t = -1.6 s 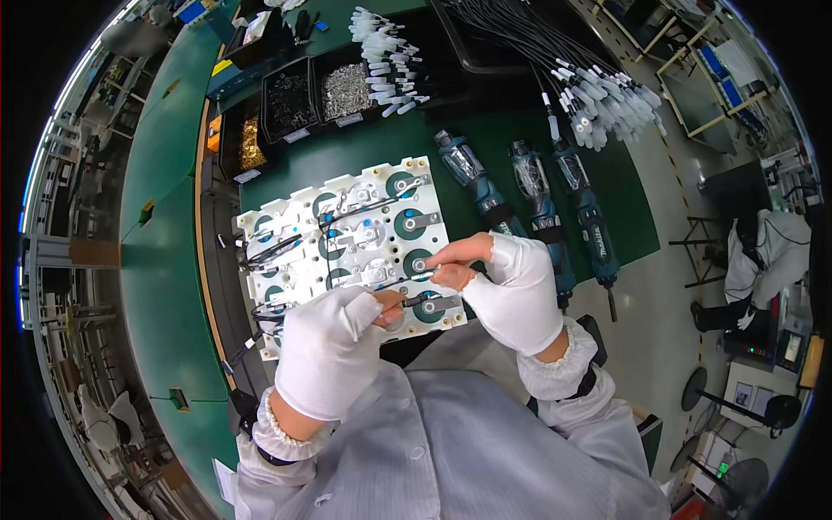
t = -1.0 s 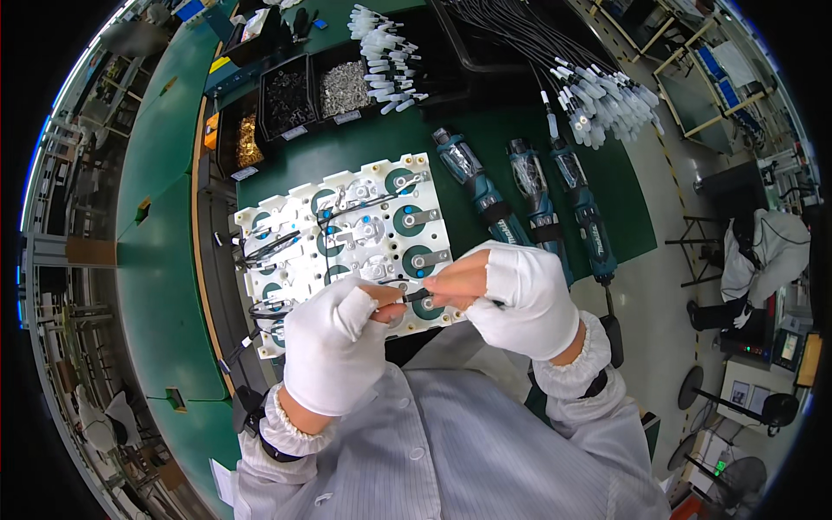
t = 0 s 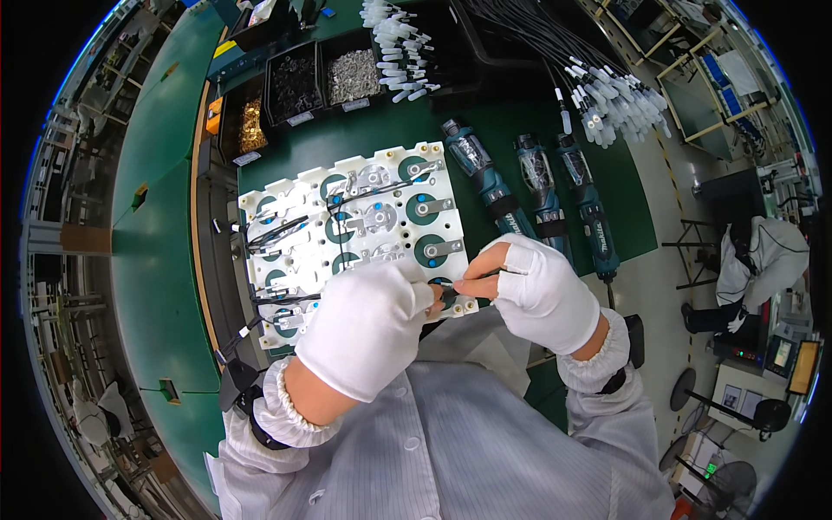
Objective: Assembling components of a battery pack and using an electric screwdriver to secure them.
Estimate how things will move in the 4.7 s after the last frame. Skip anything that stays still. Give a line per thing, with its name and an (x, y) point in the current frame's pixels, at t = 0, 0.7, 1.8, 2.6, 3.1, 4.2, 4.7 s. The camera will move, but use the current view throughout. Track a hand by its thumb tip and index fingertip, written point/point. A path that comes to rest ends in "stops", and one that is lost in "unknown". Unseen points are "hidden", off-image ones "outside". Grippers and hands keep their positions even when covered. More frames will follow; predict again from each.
black cable with ring terminal: (445, 298) (334, 322) (337, 323) (369, 316) stops
black cable with ring terminal: hidden hidden hidden hidden (287, 362) (381, 228) (377, 229)
left hand: (415, 305)/(421, 306) (245, 332)/(232, 338) (260, 312)/(262, 321) (258, 290)/(336, 293) (183, 147)/(197, 152) (406, 246)/(389, 251) (405, 248)/(396, 243)
right hand: (487, 291)/(466, 288) (480, 301)/(479, 295) (474, 291)/(464, 280) (528, 192)/(535, 236) (408, 448)/(429, 421) (458, 250)/(451, 241) (456, 247)/(455, 236)

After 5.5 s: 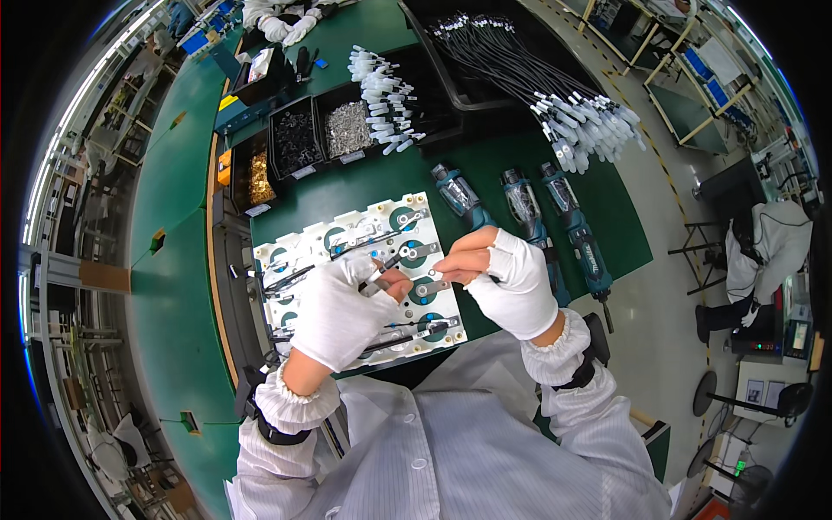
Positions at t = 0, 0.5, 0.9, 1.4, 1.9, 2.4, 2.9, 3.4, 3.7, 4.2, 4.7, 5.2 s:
black cable with ring terminal: (377, 273) (376, 269) (398, 283) (419, 286) (423, 290) (331, 313) (297, 320) (306, 319) stops
teal electric screwdriver: (469, 211) (469, 211) (469, 211) (469, 211) (469, 211) (469, 211) (469, 211) (469, 211) (469, 211) (476, 233) (486, 246) (605, 270)
left hand: (400, 289)/(392, 286) (394, 280)/(388, 285) (374, 294)/(389, 283) (401, 297)/(405, 291) (409, 301)/(409, 294) (229, 317)/(216, 342) (413, 303)/(416, 290) (422, 303)/(423, 295) (427, 300)/(426, 290) (428, 300)/(420, 301) (427, 301)/(421, 300) (433, 294)/(425, 296)
right hand: (453, 277)/(445, 270) (444, 284)/(424, 272) (453, 293)/(433, 285) (459, 278)/(441, 276) (466, 283)/(451, 280) (456, 288)/(455, 281) (451, 292)/(453, 278) (457, 291)/(454, 282) (459, 290)/(457, 281) (485, 250)/(494, 235) (485, 283)/(506, 262) (642, 326)/(565, 254)

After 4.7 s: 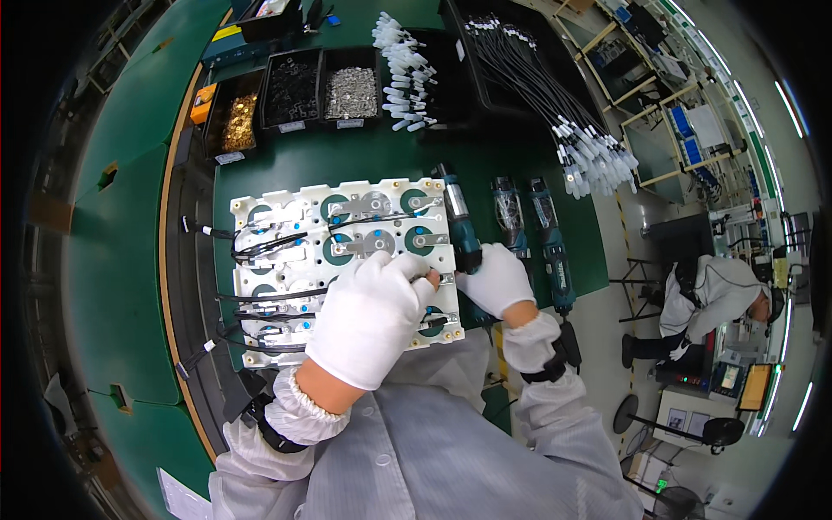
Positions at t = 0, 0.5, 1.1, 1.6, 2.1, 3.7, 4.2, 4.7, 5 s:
teal electric screwdriver: (465, 244) (647, 295) (605, 285) (595, 260) (611, 351) (485, 186) stops
left hand: (421, 292)/(416, 291) (430, 286)/(420, 286) (437, 291)/(427, 287) (422, 293)/(418, 290) (427, 321)/(426, 314) unknown
right hand: (456, 281)/(478, 263) (668, 341)/(611, 275) (588, 368)/(530, 273) (480, 289)/(491, 223) (574, 415)/(521, 317) (430, 237)/(442, 225) (448, 229)/(449, 226) (325, 438)/(321, 448) (325, 415)/(327, 417)

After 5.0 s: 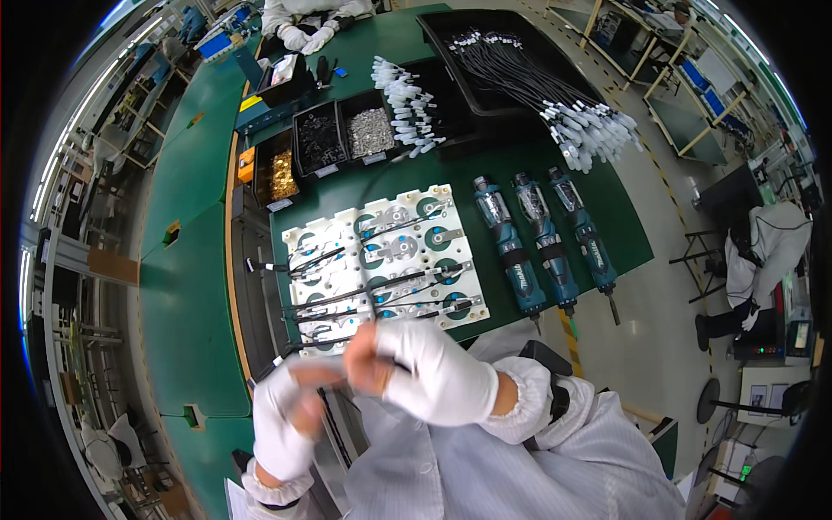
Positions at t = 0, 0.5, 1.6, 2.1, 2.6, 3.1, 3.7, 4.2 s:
black cable with ring terminal: (368, 305) (360, 356) (361, 351) (360, 352) (363, 354) (363, 357) (332, 310) (330, 320)
thin black branched wire harness: (367, 278) hidden hidden hidden (431, 230) (445, 219) (378, 238) (379, 243)
left hand: (331, 401)/(351, 373) (405, 223)/(401, 213) (426, 234)/(422, 227) (429, 227)/(424, 212) (430, 231)/(423, 213) (422, 225)/(415, 203) (380, 200)/(375, 203) (382, 252)/(387, 227)
right hand: (356, 380)/(360, 384) (435, 433)/(439, 419) (462, 222)/(451, 208) (470, 221)/(453, 209) (478, 226)/(453, 212) (456, 222)/(441, 207) (460, 260)/(447, 254) (436, 190)/(430, 180)

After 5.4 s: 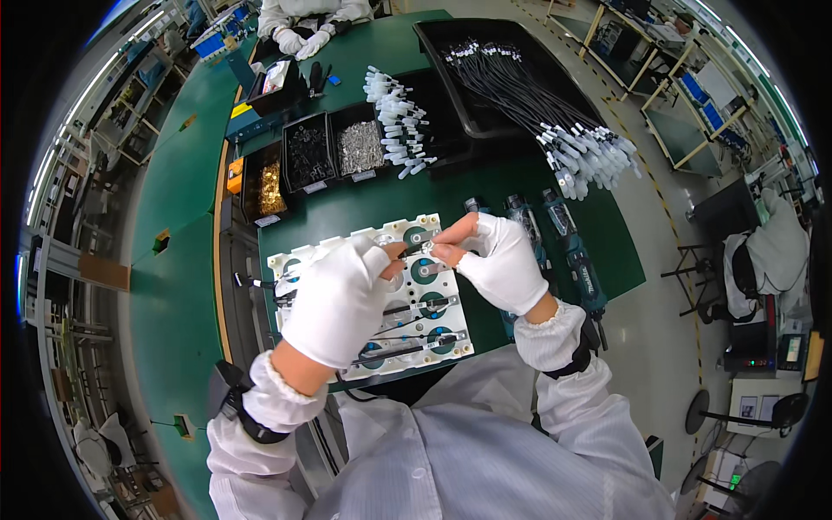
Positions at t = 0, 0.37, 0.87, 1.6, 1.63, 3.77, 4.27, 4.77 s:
black cable with ring terminal: (404, 253) (410, 263) (408, 268) (343, 362) (343, 363) (353, 299) stops
left hand: (387, 274)/(394, 258) (383, 279)/(394, 270) (385, 277)/(393, 271) (398, 277)/(406, 272) (399, 278)/(406, 271) unknown
right hand: (438, 252)/(436, 245) (436, 250)/(433, 243) (435, 270)/(430, 263) (464, 262)/(449, 265) (464, 263)/(449, 266) (454, 274)/(452, 256) (456, 262)/(459, 252) (429, 231)/(437, 230)

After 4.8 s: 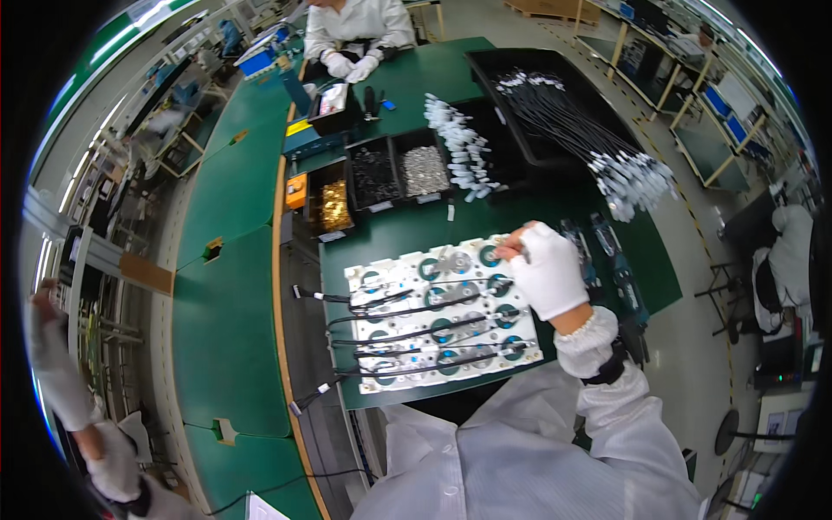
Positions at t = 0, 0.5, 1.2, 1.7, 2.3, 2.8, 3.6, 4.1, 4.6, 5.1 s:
black cable with ring terminal: hidden (364, 301) (440, 247) (469, 246) (455, 250) (453, 250) (484, 259) (430, 257) (405, 271) (369, 279)
left hand: (48, 298)/(57, 291) (349, 306)/(359, 275) (453, 250)/(438, 237) (471, 244)/(473, 247) (458, 247)/(449, 231) (447, 248)/(453, 250) (470, 260)/(472, 256) (389, 246)/(364, 266) (329, 282)/(318, 300) (488, 259)/(486, 251)
right hand: (503, 250)/(510, 250) (503, 251)/(509, 251) (504, 257)/(510, 253) (509, 237)/(510, 227) (500, 249)/(500, 240) (512, 266)/(511, 252) (510, 255)/(515, 255) (513, 256)/(513, 251) (512, 257)/(510, 248) (514, 251)/(519, 249)

